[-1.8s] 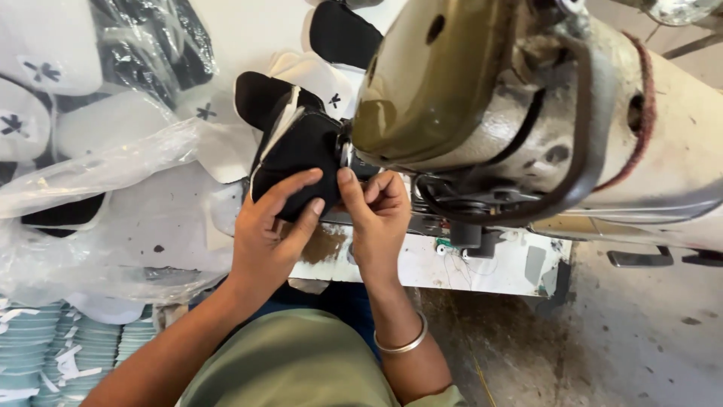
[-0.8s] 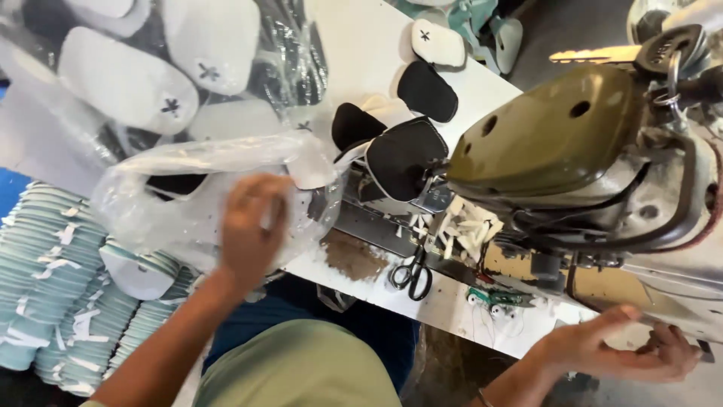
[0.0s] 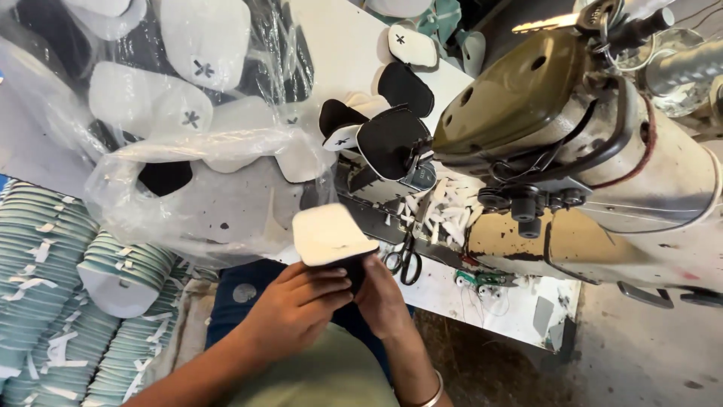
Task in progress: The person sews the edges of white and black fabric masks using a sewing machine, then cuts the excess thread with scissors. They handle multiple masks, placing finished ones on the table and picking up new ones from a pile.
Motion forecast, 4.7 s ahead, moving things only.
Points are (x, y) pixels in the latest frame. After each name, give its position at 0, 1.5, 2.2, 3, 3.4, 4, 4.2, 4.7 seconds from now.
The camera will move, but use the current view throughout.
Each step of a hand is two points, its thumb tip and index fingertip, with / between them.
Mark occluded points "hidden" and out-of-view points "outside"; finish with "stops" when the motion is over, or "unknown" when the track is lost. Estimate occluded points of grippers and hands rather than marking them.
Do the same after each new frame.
black and white fabric piece: (333, 237) (333, 233) (369, 225) (374, 186) (383, 161) (367, 147) (367, 155) (357, 179)
left hand: (332, 308)/(349, 295) (340, 264)/(341, 237) (388, 265)/(390, 216) (380, 226)/(393, 181) (381, 201)/(407, 144) (388, 193)/(380, 137) (363, 175)/(353, 145) (356, 220)/(355, 198)
right hand: (372, 258)/(345, 248) (355, 280)/(383, 249) (394, 222)/(391, 215) (391, 226)/(410, 230) (394, 210)/(412, 219) (405, 196)/(420, 212) stops

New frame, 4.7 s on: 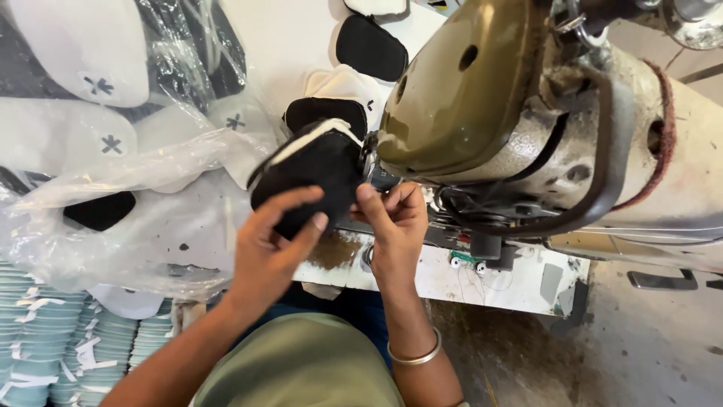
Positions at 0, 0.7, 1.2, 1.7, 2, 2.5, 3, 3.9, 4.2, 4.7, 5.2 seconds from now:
black and white fabric piece: (311, 179) (333, 149) (326, 129) stops
black and white fabric piece: hidden hidden hidden hidden (193, 197) (287, 260) (288, 248) (312, 259) (324, 234) (325, 182) (320, 172)
left hand: (320, 225)/(315, 198) (356, 199)/(353, 164) (318, 208)/(320, 171) (181, 173)/(112, 158) (179, 227)/(162, 205) (219, 276)/(222, 246) (261, 277)/(274, 242) (326, 302)/(333, 257) (351, 280)/(348, 228) (348, 229)/(345, 164) (330, 222)/(340, 157)
right hand: (369, 191)/(390, 205) (398, 218)/(420, 202) (583, 258)/(610, 278) (538, 235)/(553, 243) (389, 258)/(398, 244) (319, 284)/(325, 257) (324, 286)/(331, 291) (353, 263)/(352, 242) (362, 221)/(361, 208) (368, 193)/(393, 194) (356, 216)/(377, 219)

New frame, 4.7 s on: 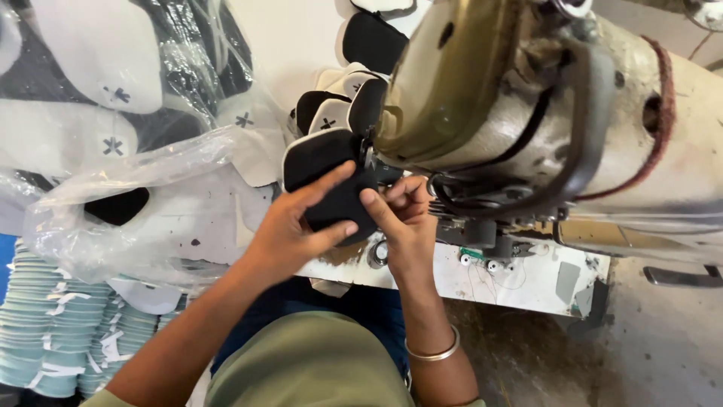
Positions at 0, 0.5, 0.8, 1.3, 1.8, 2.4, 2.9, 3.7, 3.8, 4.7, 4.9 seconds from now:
black and white fabric piece: (329, 184) (323, 175) (325, 153) (300, 150) (308, 177) (322, 146) (339, 117) (339, 110) stops
black and white fabric piece: hidden hidden hidden hidden hidden hidden hidden (92, 205) (112, 205) (300, 257) (297, 253)
left hand: (351, 231)/(348, 166) (333, 224)/(342, 159) (328, 201)/(352, 129) (338, 207)/(320, 151) (310, 214)/(299, 182) (346, 196)/(338, 159) (342, 166)/(349, 134) (117, 204)/(88, 188) (136, 216)/(117, 202) (285, 276)/(302, 245) (273, 277)/(287, 244)
right hand: (371, 195)/(397, 195) (359, 218)/(380, 221) (354, 206)/(380, 212) (362, 193)/(388, 206) (375, 184)/(393, 206) (365, 194)/(389, 208) (588, 250)/(617, 270) (403, 247)/(420, 242) (370, 255)/(377, 247) (327, 274)/(318, 259) (326, 288)/(327, 277)

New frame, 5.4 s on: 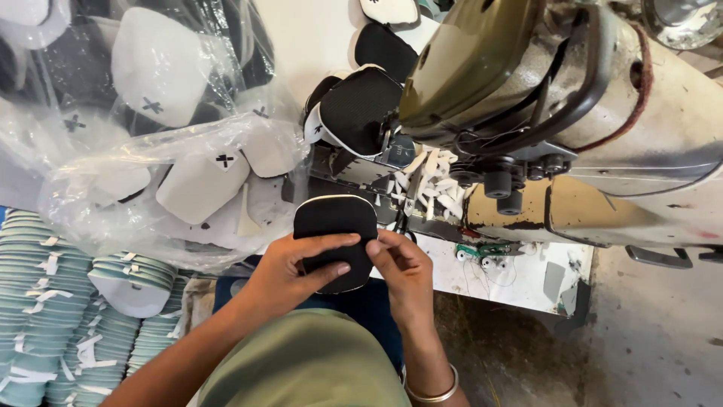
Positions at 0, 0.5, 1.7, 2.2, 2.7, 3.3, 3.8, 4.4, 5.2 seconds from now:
black and white fabric piece: (359, 111) (359, 111) (359, 111) (359, 111) (359, 111) (359, 111) (349, 56) (327, 113) (327, 113)
black and white fabric piece: (336, 242) (350, 205) (355, 168) (360, 156) (349, 153) (213, 188) stops
left hand: (344, 271)/(355, 239) (379, 245)/(364, 192) (367, 204)/(373, 149) (364, 196)/(377, 140) (360, 171)/(364, 133) (337, 164)/(308, 134) (340, 74)/(337, 62) (392, 142)/(390, 96) (466, 177)/(465, 152)
right hand: (369, 251)/(369, 235) (383, 186)/(404, 199) (385, 190)/(406, 198) (429, 222)/(434, 215) unknown

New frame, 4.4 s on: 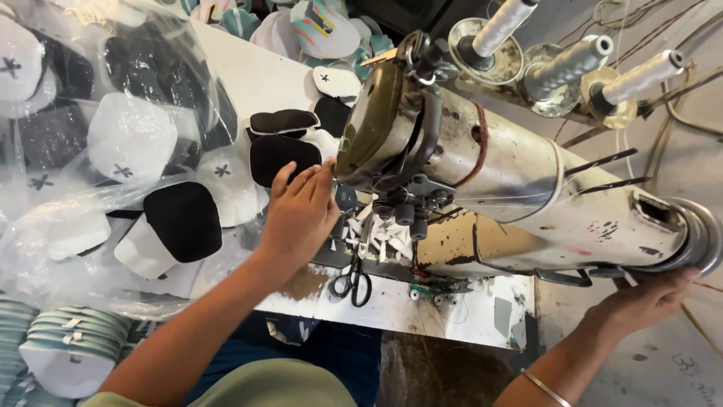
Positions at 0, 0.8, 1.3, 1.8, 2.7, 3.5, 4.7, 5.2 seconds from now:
black-handled scissors: (354, 276) (354, 276) (354, 276) (354, 276) (366, 288) (375, 305) (330, 305) (330, 305)
sewing machine handwheel: (689, 240) (722, 263) (708, 274) stops
left hand: (331, 193)/(327, 158) (368, 211)/(367, 193) (318, 271)/(313, 272) (305, 325)/(310, 318) (260, 290)/(269, 285) (263, 286)/(276, 281) (342, 218)/(338, 208) (329, 225)/(322, 216)
right hand: (687, 280)/(676, 256) (697, 279)/(679, 251) (607, 277)/(603, 271) (330, 321)/(323, 303) (365, 302)/(364, 310) (371, 327)/(382, 320) (367, 235)/(377, 229) (361, 230)/(367, 224)

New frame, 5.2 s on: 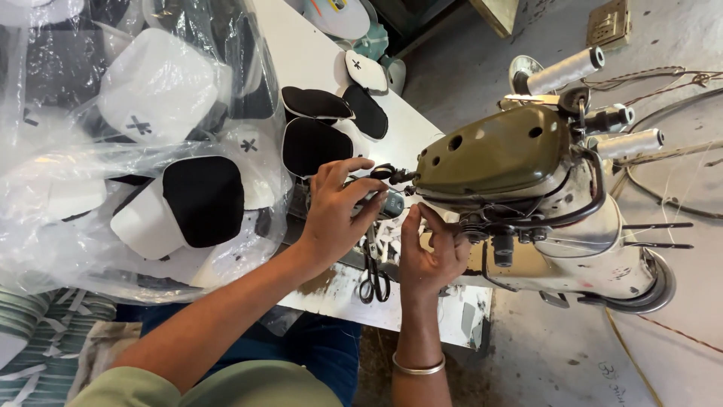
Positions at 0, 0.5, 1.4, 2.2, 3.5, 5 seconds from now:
black and white fabric piece: (315, 146) (315, 146) (315, 146) (315, 146) (315, 146) (349, 128)
left hand: (381, 199)/(378, 189) (390, 208)/(391, 198) (373, 197)/(372, 189) (374, 195)/(373, 188) (379, 194)/(383, 184) (340, 170)/(347, 165)
right hand: (413, 210)/(424, 206) (407, 216)/(421, 208) (394, 202)/(391, 198) (392, 197)/(385, 195) (388, 197)/(387, 191) (331, 256)/(332, 254)

